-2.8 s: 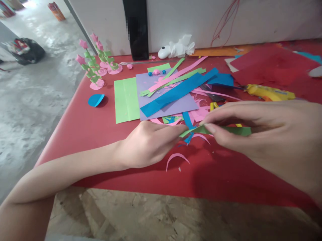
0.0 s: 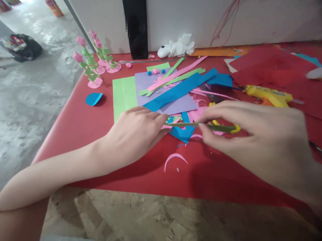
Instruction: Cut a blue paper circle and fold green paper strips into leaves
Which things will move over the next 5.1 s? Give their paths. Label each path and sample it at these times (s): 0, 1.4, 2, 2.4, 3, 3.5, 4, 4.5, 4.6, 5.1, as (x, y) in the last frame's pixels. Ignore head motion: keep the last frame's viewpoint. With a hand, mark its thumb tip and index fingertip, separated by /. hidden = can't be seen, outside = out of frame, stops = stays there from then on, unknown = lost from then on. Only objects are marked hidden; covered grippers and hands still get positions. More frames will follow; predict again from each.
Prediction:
folded green paper strip: (189, 125) (190, 128) (192, 127) (222, 83) (201, 108) (188, 129) (199, 131) (267, 55) (250, 67) (208, 104)
left hand: (165, 127)/(159, 126) (185, 135)/(185, 150) (185, 135)/(177, 151) (151, 129)/(153, 138) (191, 120)/(195, 109) (194, 113)/(198, 124) (194, 141)/(194, 137) (169, 90)/(186, 99) (171, 91)/(184, 104) (188, 113)/(202, 109)
right hand: (205, 119)/(201, 125) (189, 124)/(190, 125) (207, 114)/(207, 135) (269, 52)/(265, 73) (251, 76)/(213, 111) (210, 118)/(209, 115) (232, 85)/(228, 111) outside (284, 45)/(281, 77) (208, 102)/(198, 116)

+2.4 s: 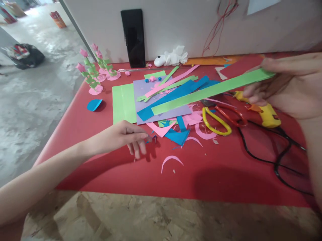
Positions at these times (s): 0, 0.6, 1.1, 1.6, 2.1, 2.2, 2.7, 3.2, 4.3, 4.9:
folded green paper strip: (211, 90) (191, 113) (180, 132) (190, 134) (241, 70) (227, 80) (196, 110) (199, 103) (191, 133) (187, 122)
left hand: (148, 132)/(151, 141) (184, 123)/(187, 113) (185, 117)/(190, 127) (187, 143)/(187, 139) (163, 98)/(178, 106) (163, 100)/(175, 110) (180, 117)/(191, 114) (169, 112)/(190, 102) (190, 133)/(185, 144) (178, 131)/(173, 141)
right hand: (248, 65)/(246, 83) (224, 88)/(200, 116) (199, 121)/(198, 119) (214, 94)/(214, 115) (283, 40)/(291, 66) (254, 62)/(255, 87) (195, 108)/(189, 120) (204, 107)/(196, 98) (200, 122)/(193, 137) (226, 100)/(222, 111)

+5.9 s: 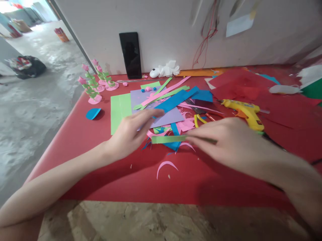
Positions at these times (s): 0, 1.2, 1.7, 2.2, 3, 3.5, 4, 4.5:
folded green paper strip: hidden (194, 137) (193, 142) (191, 134) (186, 127) (192, 137) (179, 126) (178, 133)
left hand: (152, 121)/(163, 118) (147, 114)/(149, 117) (171, 140)/(166, 145) (167, 137)/(164, 145) (161, 129)/(158, 138) (172, 134)/(164, 139) (167, 129)/(157, 133) (174, 132)/(161, 137)

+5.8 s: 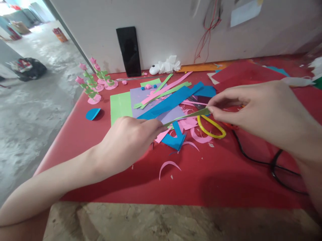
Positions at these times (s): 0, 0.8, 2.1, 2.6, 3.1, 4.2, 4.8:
folded green paper strip: (176, 120) (177, 137) hidden (181, 130) (187, 131) (206, 86) (188, 125)
left hand: (165, 126)/(153, 134) (171, 135)/(173, 136) (182, 140)/(179, 139) (155, 124)/(157, 129) (170, 129)/(169, 125) (147, 103)/(145, 115) (174, 132)/(175, 133)
right hand: (215, 108)/(213, 112) (183, 140)/(179, 144) (189, 137)/(186, 143) (198, 132)/(200, 145) unknown

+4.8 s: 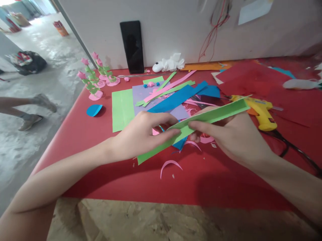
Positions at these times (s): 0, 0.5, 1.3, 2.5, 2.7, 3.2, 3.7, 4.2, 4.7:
folded green paper strip: (194, 125) (197, 108) (183, 128) (220, 55) (159, 108) (154, 117) (153, 114) (130, 80) (130, 83)
scissors with red and yellow handles: (216, 115) (216, 115) (216, 115) (216, 115) (216, 115) (214, 117) (233, 108) (263, 107) (237, 133)
left hand: (178, 131)/(179, 133) (172, 129)/(157, 128) (184, 137)/(186, 118) (159, 95)/(158, 79) (183, 122)/(180, 124) (175, 120)/(173, 136) (172, 114)/(160, 135) (142, 74)/(145, 93) (142, 77)/(145, 95)
right hand: (185, 124)/(191, 125) (220, 85)/(229, 101) (188, 133)/(190, 143) (244, 86)/(237, 95) (188, 126)/(186, 133) (215, 125)/(210, 113) (221, 109)/(224, 120) (240, 123)/(224, 117) (224, 138)/(222, 188)

